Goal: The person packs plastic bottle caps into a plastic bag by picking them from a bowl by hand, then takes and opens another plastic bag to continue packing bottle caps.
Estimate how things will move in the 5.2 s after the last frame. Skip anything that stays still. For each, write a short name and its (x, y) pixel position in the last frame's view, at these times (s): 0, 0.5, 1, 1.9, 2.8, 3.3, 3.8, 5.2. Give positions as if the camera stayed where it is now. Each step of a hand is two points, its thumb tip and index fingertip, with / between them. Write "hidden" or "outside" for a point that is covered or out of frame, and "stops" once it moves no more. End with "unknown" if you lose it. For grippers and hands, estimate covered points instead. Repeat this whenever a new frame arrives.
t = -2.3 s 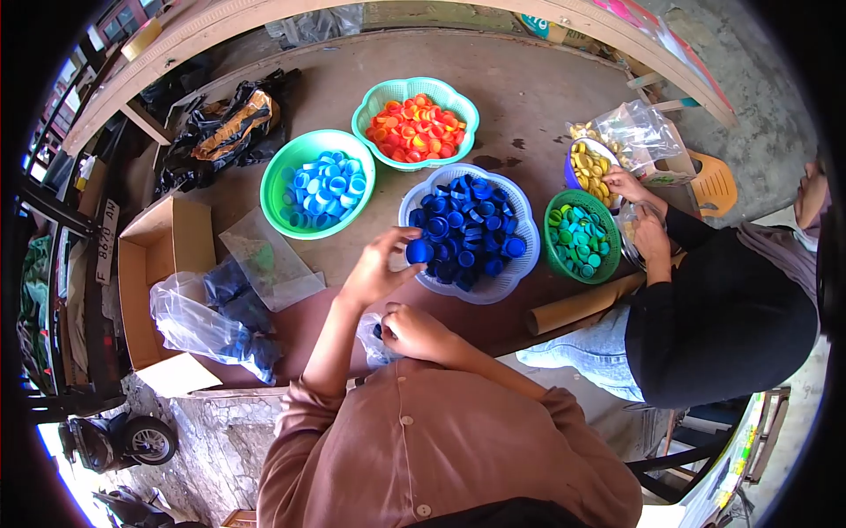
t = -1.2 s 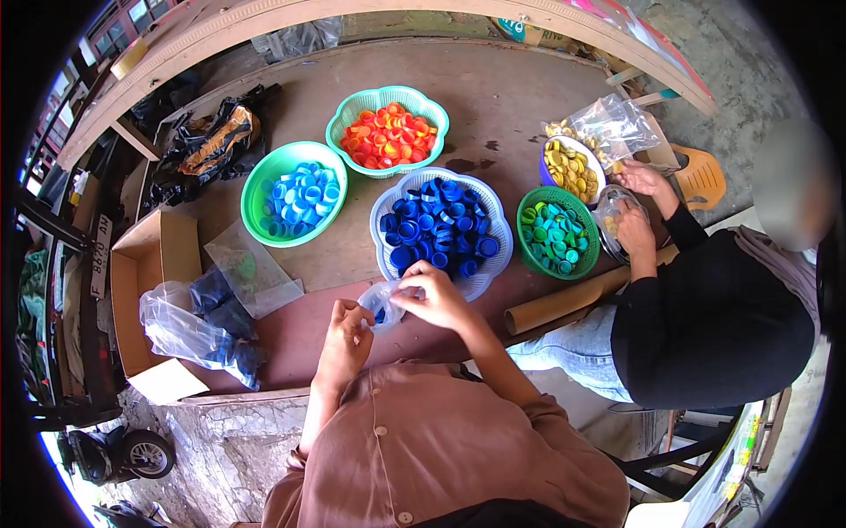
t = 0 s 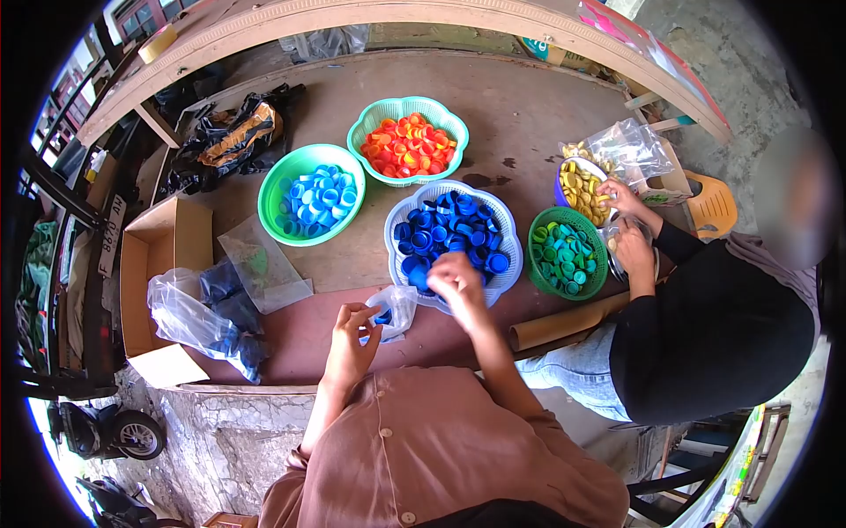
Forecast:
dark blue bottle cap: hidden hidden (465, 261) (488, 266) (450, 284) hidden hidden hidden
right hand: (432, 280)/(433, 278) (412, 294)/(412, 290) (458, 265)/(462, 261) (493, 258)/(489, 268) (461, 275)/(448, 272) (455, 264)/(460, 263) (480, 261)/(474, 266) (477, 262)/(477, 269)

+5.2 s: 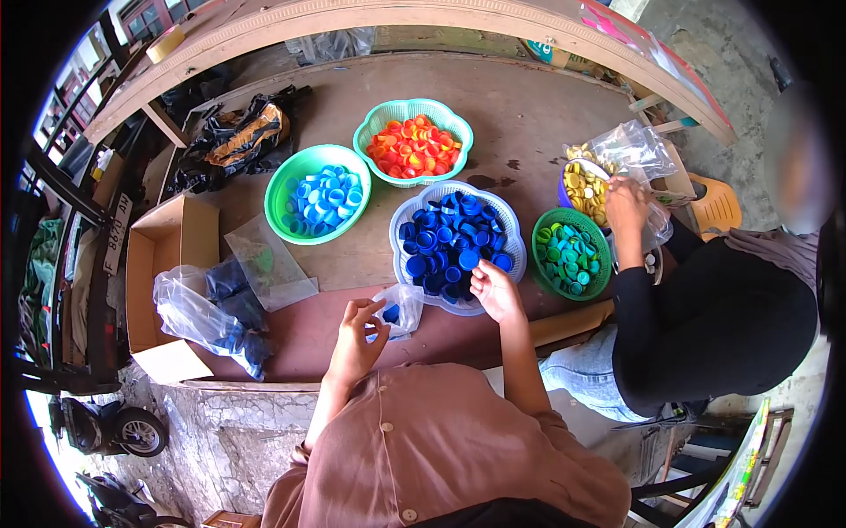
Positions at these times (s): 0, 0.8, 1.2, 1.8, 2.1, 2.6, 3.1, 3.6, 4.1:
dark blue bottle cap: hidden hidden (472, 271) (441, 281) hidden hidden hidden hidden hidden
dark blue bottle cap: hidden hidden hidden hidden hidden (473, 259) (403, 312) hidden hidden
right hand: (481, 261)/(481, 268) (473, 262)/(468, 253) (470, 277)/(472, 266) (441, 292)/(446, 288) (420, 300)/(426, 282) (475, 265)/(471, 265) (408, 322)/(417, 311) (478, 272)/(488, 274) (482, 268)/(474, 270)

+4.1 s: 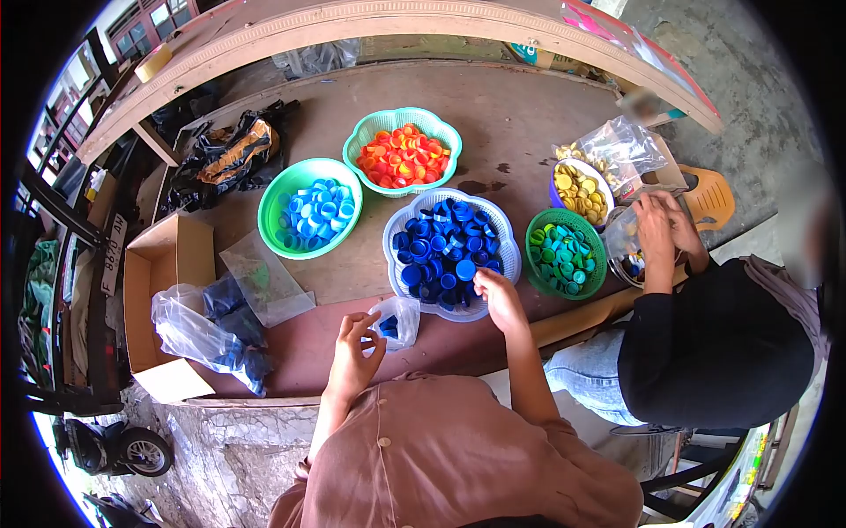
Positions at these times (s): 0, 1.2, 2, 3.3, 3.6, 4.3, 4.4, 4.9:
right hand: (476, 274)/(469, 276) (469, 272)/(473, 266) (460, 275)/(452, 277) (474, 274)/(478, 273) (483, 267)/(476, 273) (422, 294)/(425, 280) (467, 249)/(470, 241) (489, 232)/(490, 232)

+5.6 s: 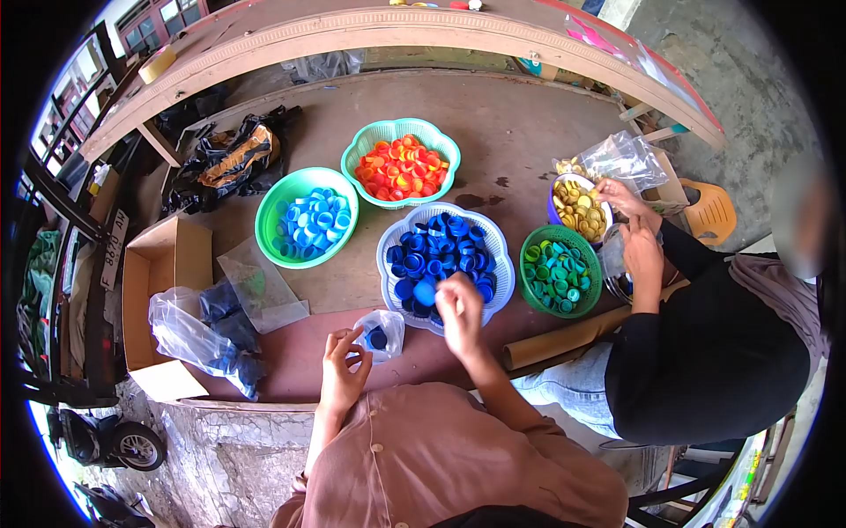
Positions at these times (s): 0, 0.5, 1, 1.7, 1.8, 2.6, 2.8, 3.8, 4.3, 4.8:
dark blue bottle cap: hidden hidden hidden (454, 278) (415, 303) hidden hidden hidden hidden hidden
right hand: (438, 292)/(437, 295) (465, 268)/(463, 263) (490, 272)/(488, 261) (468, 273)/(459, 275) (424, 308)/(425, 303) (495, 285)/(496, 285) (493, 281)/(496, 284) (395, 335)/(400, 327) (488, 274)/(487, 269) (484, 274)/(488, 267)

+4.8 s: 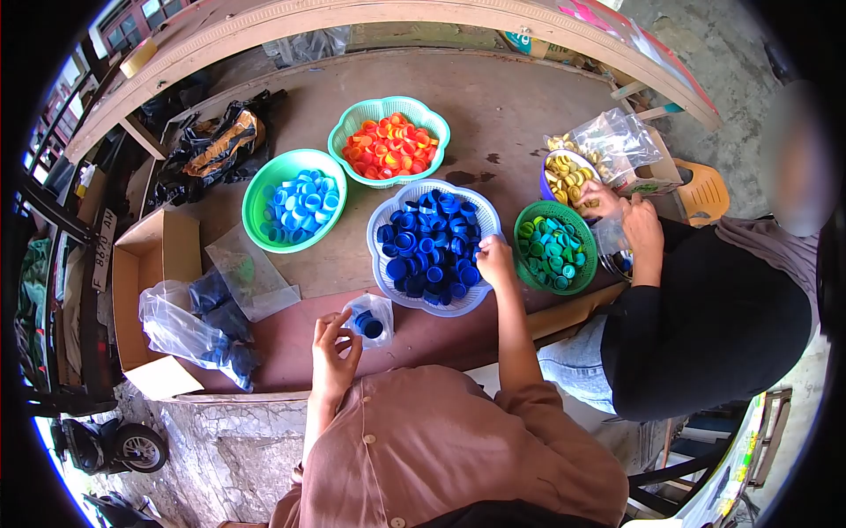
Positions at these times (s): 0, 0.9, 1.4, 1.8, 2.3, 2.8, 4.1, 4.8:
dark blue bottle cap: hidden hidden hidden (474, 256) (404, 288) hidden hidden hidden
right hand: (478, 251)/(481, 244) (379, 334)/(374, 333) (483, 263)/(477, 261) (471, 266)/(473, 264) (410, 300)/(409, 289) (420, 276)/(420, 270) (441, 281)/(455, 256) (460, 246)/(459, 235)

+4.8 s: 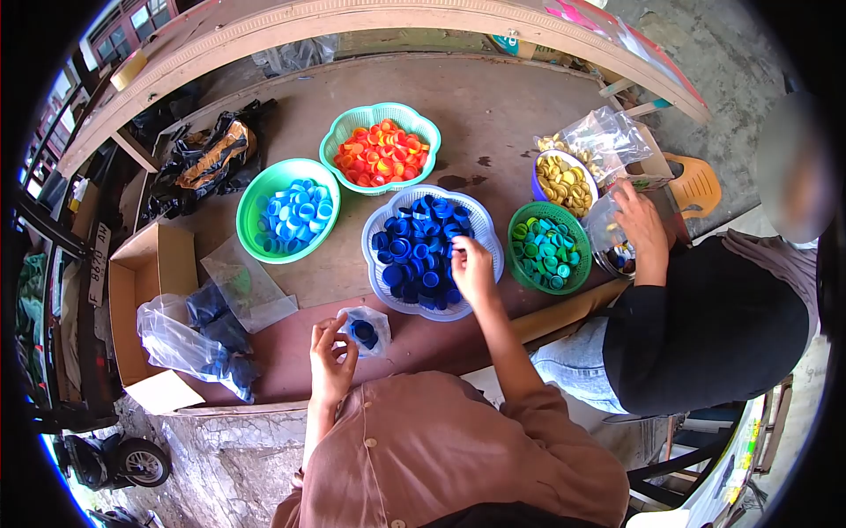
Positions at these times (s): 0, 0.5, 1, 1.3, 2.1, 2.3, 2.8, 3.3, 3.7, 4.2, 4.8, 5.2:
dark blue bottle cap: hidden hidden (479, 238) (456, 263) (363, 326) hidden hidden hidden hidden hidden hidden hidden
right hand: (455, 250)/(454, 239) (469, 243)/(461, 232) (474, 245)/(482, 228) (449, 277)/(459, 255) (362, 336)/(356, 309) (366, 350)/(355, 316) (414, 281)/(400, 298) (409, 290)/(393, 290) (367, 342)/(363, 335) (353, 340)/(355, 335) (362, 314)/(363, 305) (383, 292)/(388, 279)

